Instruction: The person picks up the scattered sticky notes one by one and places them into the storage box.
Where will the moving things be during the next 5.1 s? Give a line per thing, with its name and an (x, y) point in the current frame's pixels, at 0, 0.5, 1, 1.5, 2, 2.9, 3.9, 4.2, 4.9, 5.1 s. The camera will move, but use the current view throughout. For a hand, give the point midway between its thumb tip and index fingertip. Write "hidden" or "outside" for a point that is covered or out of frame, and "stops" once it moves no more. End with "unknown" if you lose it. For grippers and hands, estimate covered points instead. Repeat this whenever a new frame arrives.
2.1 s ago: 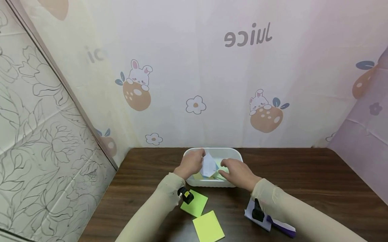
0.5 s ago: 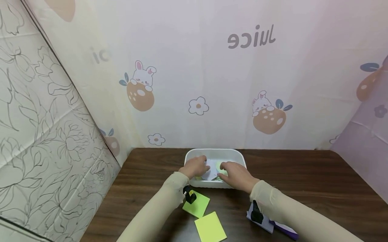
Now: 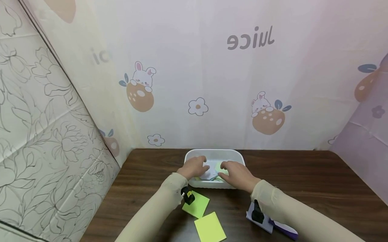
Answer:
left hand: (213, 165) (214, 163) (215, 164) (216, 165) (218, 169) (226, 177) (237, 184) (241, 190) (248, 199) (249, 202)
right hand: (226, 173) (226, 172) (224, 172) (225, 174) (228, 178) (238, 181) (257, 181) (264, 186) (275, 198) (277, 203)

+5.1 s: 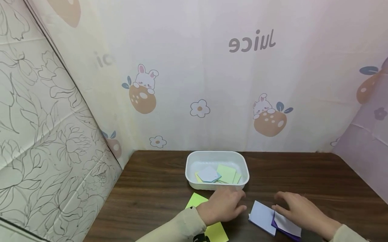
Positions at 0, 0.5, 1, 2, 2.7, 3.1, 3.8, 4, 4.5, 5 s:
purple sticky note pad with lavender top: (287, 224) (286, 223) (288, 223) (285, 218) (282, 214) (278, 210) (272, 204) (270, 203) (266, 200) (261, 196)
left hand: (252, 204) (255, 209) (256, 211) (255, 208) (255, 206) (254, 202) (251, 197) (250, 196) (246, 194) (241, 191)
right hand: (280, 205) (284, 215) (287, 217) (283, 206) (280, 201) (276, 197) (271, 192) (269, 191) (264, 189) (260, 184)

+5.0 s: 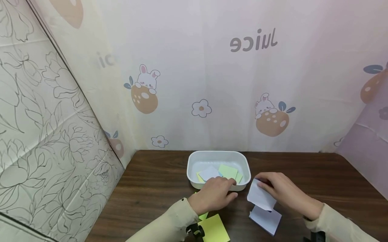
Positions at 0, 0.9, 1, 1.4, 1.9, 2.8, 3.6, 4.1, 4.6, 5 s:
purple sticky note pad with lavender top: (261, 195) (252, 185) (251, 184) (247, 180) (241, 174) (230, 167) (227, 173) (225, 175) stops
left hand: (242, 191) (234, 182) (234, 181) (230, 180) (227, 178) (217, 174) (213, 172) stops
right hand: (262, 184) (253, 174) (252, 174) (248, 170) (243, 164) (231, 158) (228, 163) (225, 170) (223, 172) (221, 173)

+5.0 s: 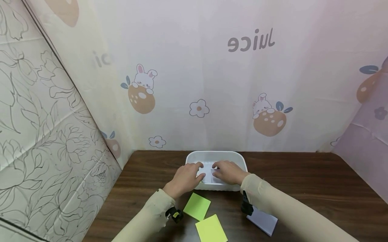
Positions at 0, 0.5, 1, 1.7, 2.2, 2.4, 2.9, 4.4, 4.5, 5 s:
left hand: (210, 172) (210, 173) (210, 173) (210, 173) (208, 175) (206, 177) (203, 180) (202, 204) stops
right hand: (219, 173) (219, 173) (221, 170) (220, 169) (218, 175) (217, 177) (213, 184) (207, 208) (207, 210) (206, 215)

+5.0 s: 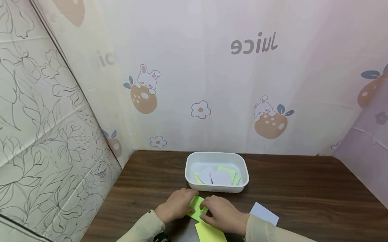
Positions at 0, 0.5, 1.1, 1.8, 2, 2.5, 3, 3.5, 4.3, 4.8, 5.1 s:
bright green sticky note pad: (196, 208) (196, 209) (195, 209) (193, 207) (192, 206) (191, 203) (191, 200) (191, 194) (192, 183) (194, 178) (195, 177)
left hand: (202, 206) (202, 206) (200, 207) (196, 198) (196, 197) (195, 193) (195, 191) (194, 185) (196, 175) (197, 170) (198, 169)
right hand: (206, 215) (206, 216) (205, 214) (205, 212) (205, 211) (205, 209) (206, 209) (206, 207) (205, 203) (206, 198) (208, 195)

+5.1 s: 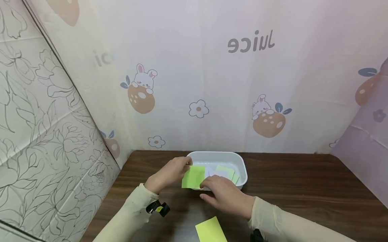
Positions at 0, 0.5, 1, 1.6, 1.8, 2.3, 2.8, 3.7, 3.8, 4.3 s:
bright green sticky note pad: (193, 177) (196, 174) (198, 172) (200, 170) (201, 169) (202, 169) (202, 173) stops
left hand: (196, 169) (199, 166) (201, 164) (203, 162) (203, 161) (204, 162) (204, 166) (208, 170) (208, 170) (208, 167)
right hand: (206, 194) (209, 191) (213, 186) (219, 180) (220, 180) (224, 178) stops

